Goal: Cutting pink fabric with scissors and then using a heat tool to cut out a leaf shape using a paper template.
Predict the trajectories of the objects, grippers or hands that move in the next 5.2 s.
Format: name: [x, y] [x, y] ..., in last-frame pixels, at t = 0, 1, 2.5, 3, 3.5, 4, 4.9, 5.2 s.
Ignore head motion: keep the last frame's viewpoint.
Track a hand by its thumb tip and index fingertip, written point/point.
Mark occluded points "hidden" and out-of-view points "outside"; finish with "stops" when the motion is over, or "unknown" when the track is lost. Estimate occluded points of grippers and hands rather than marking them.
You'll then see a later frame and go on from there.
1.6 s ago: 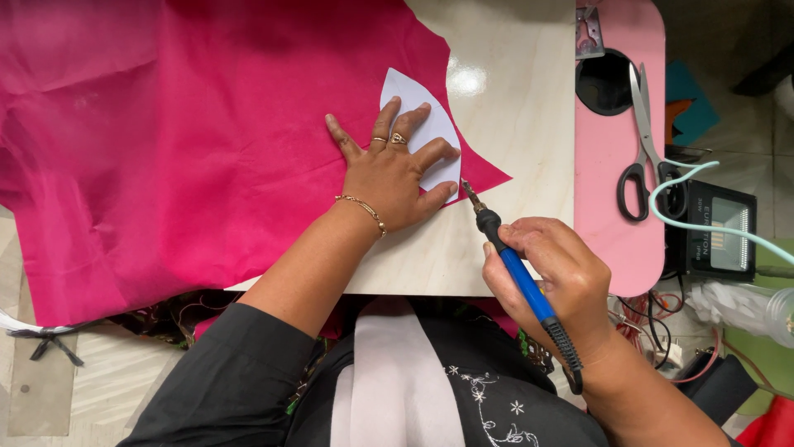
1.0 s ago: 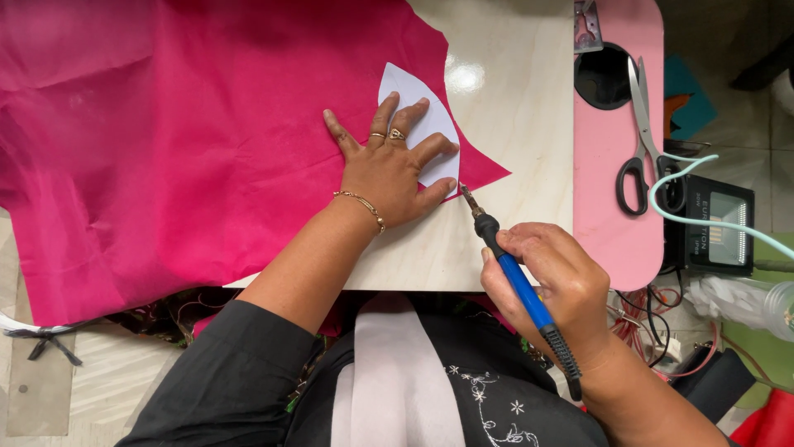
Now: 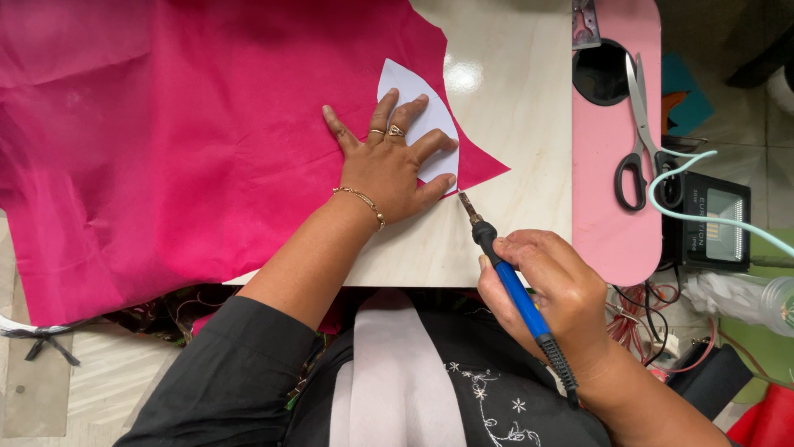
left hand: [449, 179]/[443, 152] [452, 177]/[446, 149] [432, 189]/[431, 147] [400, 150]/[415, 137] [401, 157]/[410, 147] [400, 165]/[416, 137] [483, 158]/[435, 113] [415, 122]/[395, 128]
right hand: [487, 253]/[495, 248] [501, 274]/[519, 270] [527, 141]/[548, 124] [542, 242]/[558, 233] [494, 249]/[512, 235] [534, 228]/[553, 218] [556, 79]/[587, 67] [551, 201]/[548, 200]

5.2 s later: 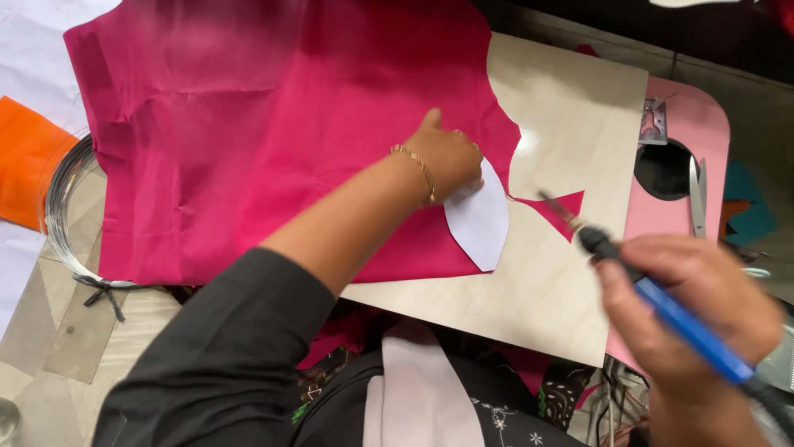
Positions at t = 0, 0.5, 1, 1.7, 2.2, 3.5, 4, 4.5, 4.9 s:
left hand: [477, 177]/[458, 178] [452, 155]/[461, 164] [457, 166]/[461, 168] [455, 165]/[459, 171] [455, 167]/[460, 174] [448, 162]/[453, 174] [455, 168]/[457, 175] [460, 168]/[463, 175] [465, 170]/[466, 176]
right hand: [597, 276]/[594, 274] [455, 258]/[467, 258] [442, 224]/[449, 225] [438, 218]/[445, 223] [438, 217]/[445, 221] [436, 227]/[448, 230] [442, 223]/[453, 221] [450, 220]/[463, 222] [452, 223]/[462, 227]

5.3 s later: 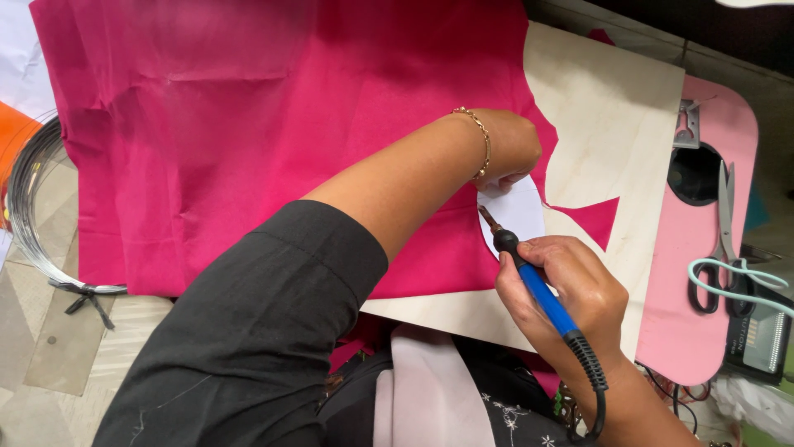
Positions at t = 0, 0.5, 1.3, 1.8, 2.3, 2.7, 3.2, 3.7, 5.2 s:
left hand: [488, 183]/[486, 183] [483, 187]/[492, 188] [484, 191]/[502, 189] [480, 200]/[484, 194] [478, 197]/[490, 189] [479, 192]/[486, 192] [480, 211]/[490, 192] [480, 196]/[503, 192] [478, 210]/[502, 202]
right hand: [506, 253]/[522, 255] [508, 255]/[525, 260] [509, 258]/[524, 260] [513, 265]/[526, 269] [516, 272]/[529, 274] [517, 277]/[532, 280] [520, 280]/[534, 285] [520, 286]/[537, 293] [532, 300]/[547, 304]

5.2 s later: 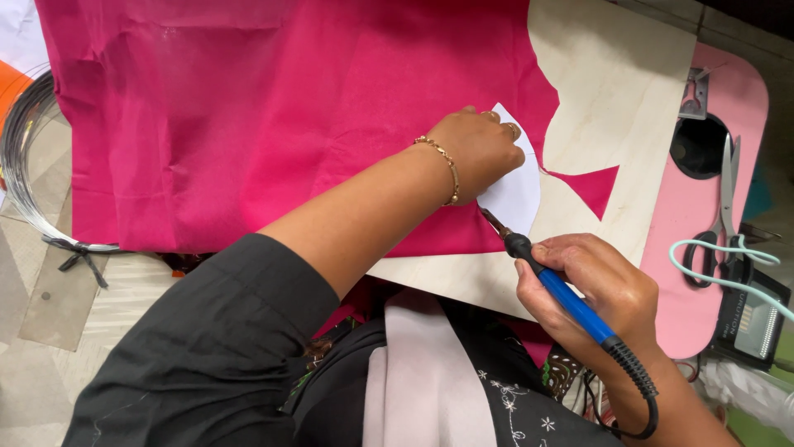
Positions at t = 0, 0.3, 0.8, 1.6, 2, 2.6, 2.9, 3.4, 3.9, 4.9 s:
left hand: [475, 177]/[499, 169] [470, 172]/[490, 181] [465, 235]/[494, 173] [463, 229]/[499, 183] [463, 230]/[493, 188] [462, 228]/[497, 184] [462, 229]/[498, 183] [493, 212]/[494, 177] [483, 206]/[500, 174] [487, 207]/[490, 178]
right hand: [522, 258]/[537, 262] [522, 263]/[539, 264] [526, 263]/[543, 264] [528, 263]/[549, 263] [527, 260]/[546, 263] [534, 272]/[554, 272] [536, 273]/[558, 274] [543, 281]/[562, 282] [544, 281]/[564, 282] [538, 271]/[559, 274]

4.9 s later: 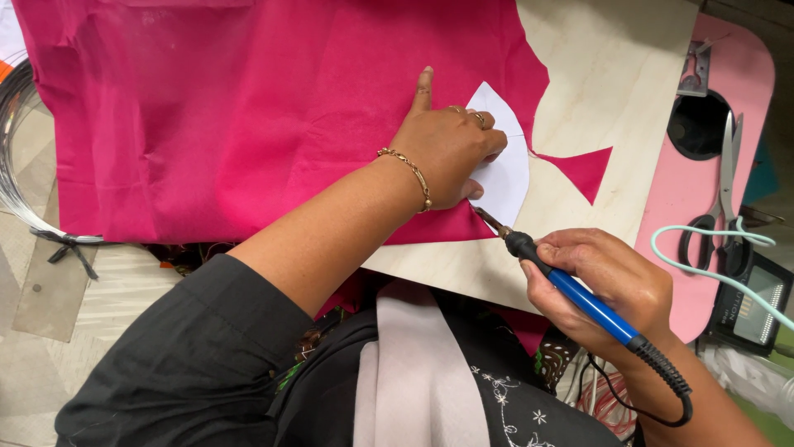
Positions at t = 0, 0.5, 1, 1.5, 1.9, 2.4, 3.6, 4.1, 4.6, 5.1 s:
left hand: [476, 193]/[479, 163] [475, 191]/[478, 163] [476, 191]/[479, 162] [482, 204]/[486, 157] [480, 201]/[487, 153] [477, 199]/[487, 153] [492, 215]/[496, 149] stops
right hand: [523, 260]/[544, 263] [527, 265]/[548, 268] [531, 273]/[550, 273] [533, 278]/[555, 276] [535, 279]/[558, 280] [542, 285]/[562, 284] [551, 293]/[571, 289] [557, 298]/[576, 294] [561, 303]/[582, 299] [599, 295]/[634, 298]

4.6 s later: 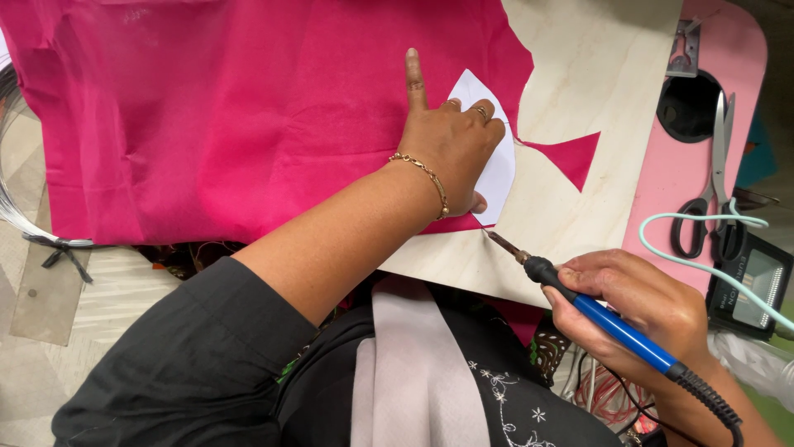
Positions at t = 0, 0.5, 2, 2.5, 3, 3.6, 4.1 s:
left hand: [481, 206]/[482, 139] [484, 209]/[481, 140] [544, 209]/[485, 132] stops
right hand: [548, 292]/[568, 288] [585, 283]/[619, 285] [519, 25]/[526, 23] [498, 34]/[504, 31] [494, 34]/[499, 33] [493, 30]/[493, 30] [491, 26]/[492, 24]

